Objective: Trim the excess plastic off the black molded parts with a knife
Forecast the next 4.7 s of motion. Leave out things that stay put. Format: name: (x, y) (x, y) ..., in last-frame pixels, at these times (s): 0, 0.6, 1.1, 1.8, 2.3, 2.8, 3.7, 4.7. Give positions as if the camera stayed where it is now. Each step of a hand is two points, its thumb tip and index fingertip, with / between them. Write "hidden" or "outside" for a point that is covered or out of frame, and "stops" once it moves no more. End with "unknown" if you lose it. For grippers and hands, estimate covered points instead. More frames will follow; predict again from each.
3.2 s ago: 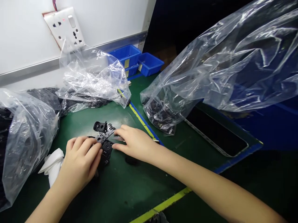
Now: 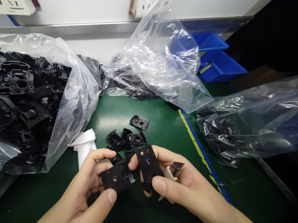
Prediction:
white-handled trimming knife: (171, 174) (159, 179) (163, 175) (165, 195) (218, 204) (227, 180) (178, 129) (171, 171)
black molded plastic part: (116, 177) (113, 179) (121, 183) (107, 181) hidden hidden hidden hidden
black molded plastic part: (149, 166) (135, 174) (138, 169) (121, 189) hidden hidden hidden hidden
black molded plastic part: (137, 139) (137, 139) (137, 139) (137, 139) (137, 139) (137, 139) (108, 149) (114, 167)
black molded plastic part: (139, 123) (139, 123) (139, 123) (139, 123) (139, 123) (139, 123) (139, 123) (132, 179)
left hand: (117, 177)/(115, 153) (111, 161)/(114, 164) (121, 179)/(121, 162) (109, 188)/(108, 166) unknown
right hand: (145, 177)/(136, 169) (133, 203)/(135, 181) (133, 190)/(138, 177) (131, 207)/(137, 195) (188, 206)/(198, 213) (228, 123)/(216, 138) (163, 135)/(160, 129) (150, 183)/(152, 185)

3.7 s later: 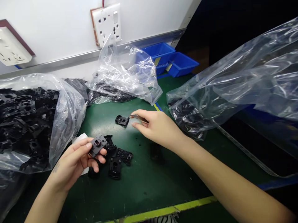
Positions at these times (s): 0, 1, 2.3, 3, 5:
white-handled trimming knife: (141, 120) (125, 143) (127, 146) (143, 146) (134, 149)
black molded plastic part: (98, 146) (102, 156) (87, 149) (87, 150) (92, 151)
black molded plastic part: (122, 121) (117, 164) (110, 161) (105, 165) (115, 165)
left hand: (95, 143)/(100, 143) (108, 160)/(115, 153) (97, 150)/(96, 140) (99, 151)/(96, 142) (101, 158)/(101, 142)
right hand: (133, 126)/(130, 123) (109, 150)/(118, 156) (114, 169)/(125, 152) (111, 174)/(128, 155) (119, 157)/(128, 160)

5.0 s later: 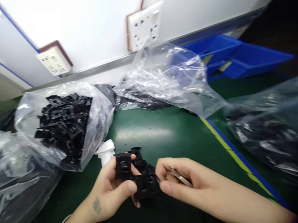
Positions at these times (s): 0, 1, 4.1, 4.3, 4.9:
white-handled trimming knife: (179, 177) (279, 212) (205, 179) (185, 188) (189, 163)
black molded plastic part: hidden (198, 207) hidden (136, 182) (117, 180)
right hand: (157, 181)/(169, 188) (219, 198)/(213, 201) (154, 197)/(175, 184) (165, 220)/(186, 194) (168, 160)/(173, 162)

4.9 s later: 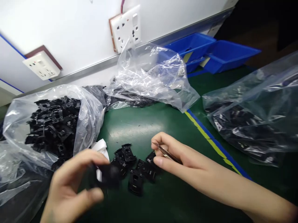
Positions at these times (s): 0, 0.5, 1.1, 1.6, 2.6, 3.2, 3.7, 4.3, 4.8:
white-handled trimming knife: (168, 154) (169, 144) (177, 151) (188, 164) (194, 168) (169, 166) (173, 151) (175, 162) (180, 162)
black molded plastic part: (105, 176) (56, 115) (56, 115) (56, 115) (56, 115) (56, 115) hidden hidden hidden
black molded plastic part: (126, 154) (126, 154) (121, 158) (128, 175) (131, 179) (129, 178) (51, 122) hidden hidden
right hand: (150, 153)/(155, 154) (158, 140)/(161, 144) (164, 149)/(159, 146) (145, 185)/(158, 175) (151, 187)/(172, 191) (152, 170)/(160, 166) (153, 152)/(163, 150) (161, 158)/(156, 164) (162, 157)/(174, 167)

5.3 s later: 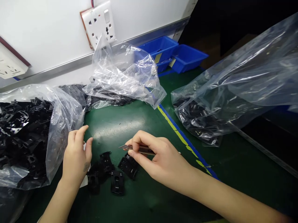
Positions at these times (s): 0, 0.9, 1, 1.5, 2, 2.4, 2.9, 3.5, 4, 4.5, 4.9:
white-handled trimming knife: (143, 150) (153, 157) (155, 159) (161, 163) (165, 163) (163, 162) (145, 167) (163, 148) (145, 169) (142, 135) (160, 148)
black molded plastic part: (106, 162) (105, 167) (105, 169) (108, 175) (108, 174) (108, 173) (109, 175) (75, 152) hidden hidden hidden
black molded plastic part: (128, 166) (128, 166) (128, 166) (128, 166) (128, 166) (128, 166) (128, 166) (128, 166) (126, 187) (110, 168) (107, 167)
left hand: (92, 137)/(90, 142) (100, 153)/(106, 146) (100, 155)/(103, 154) (103, 160)/(104, 166) (103, 162)/(103, 167) (104, 161)/(103, 165) (104, 163)/(104, 167) (85, 141)/(89, 140) (123, 170)/(126, 168) (123, 165)/(120, 150) (118, 161)/(115, 147)
right hand: (134, 149)/(139, 154) (123, 169)/(135, 166) (119, 177)/(135, 172) (121, 183)/(133, 181) (124, 175)/(141, 188) (121, 173)/(137, 182) (123, 189)/(128, 172) (136, 148)/(134, 148) (131, 170)/(125, 169) (133, 137)/(130, 136) (124, 185)/(132, 155)

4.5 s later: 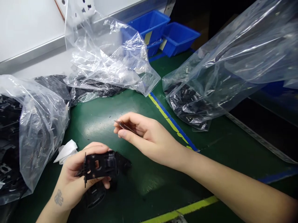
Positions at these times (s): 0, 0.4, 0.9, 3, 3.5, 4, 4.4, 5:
white-handled trimming knife: (129, 129) (149, 142) (155, 140) (137, 141) (136, 146) (137, 135) (128, 131) (140, 154)
black molded plastic part: (100, 166) (96, 165) (97, 165) outside hidden hidden hidden hidden
black molded plastic part: (89, 170) (89, 170) (89, 170) (89, 170) (89, 170) (89, 170) (91, 163) (93, 172)
left hand: (108, 166)/(106, 149) (105, 161)/(100, 146) (109, 161)/(102, 147) outside outside unknown
right hand: (120, 131)/(117, 130) (106, 195)/(120, 151) (105, 175)/(124, 148) (113, 150)/(129, 156) (110, 152)/(128, 160) (124, 127)/(124, 128) (121, 132)/(119, 132) (108, 175)/(114, 172)

